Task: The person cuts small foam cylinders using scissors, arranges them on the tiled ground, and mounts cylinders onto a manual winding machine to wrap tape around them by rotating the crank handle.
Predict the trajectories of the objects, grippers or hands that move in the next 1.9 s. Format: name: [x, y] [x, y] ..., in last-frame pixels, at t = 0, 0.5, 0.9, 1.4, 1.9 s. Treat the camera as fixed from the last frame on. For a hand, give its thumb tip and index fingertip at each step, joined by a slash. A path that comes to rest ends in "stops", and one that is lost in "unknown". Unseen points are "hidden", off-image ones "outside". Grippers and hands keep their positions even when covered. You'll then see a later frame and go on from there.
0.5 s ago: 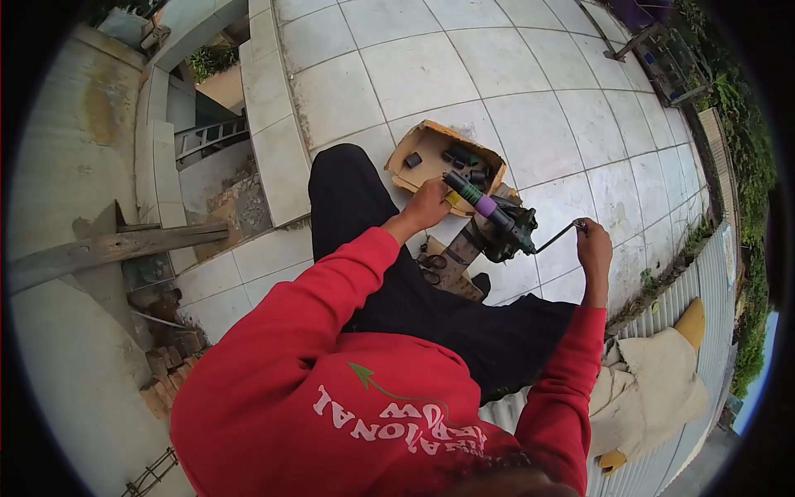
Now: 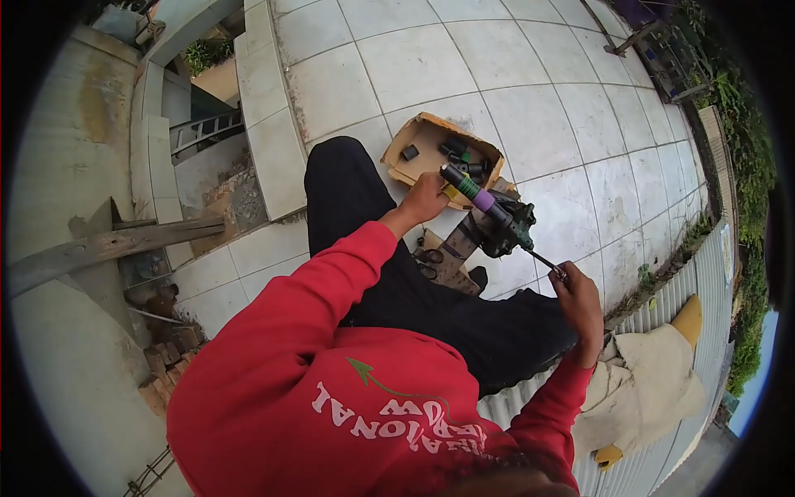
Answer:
metal crank handle of winding machine: [544, 261] [513, 277] [505, 270] [525, 249] [543, 226]
left hand: [444, 194]/[441, 192] [451, 193]/[463, 177] [447, 198]/[460, 184] [447, 200]/[449, 194] [454, 199]/[458, 195]
right hand: [555, 276]/[559, 276] [499, 314]/[495, 310] [489, 292]/[488, 290] [515, 241]/[515, 241] [558, 213]/[558, 208]

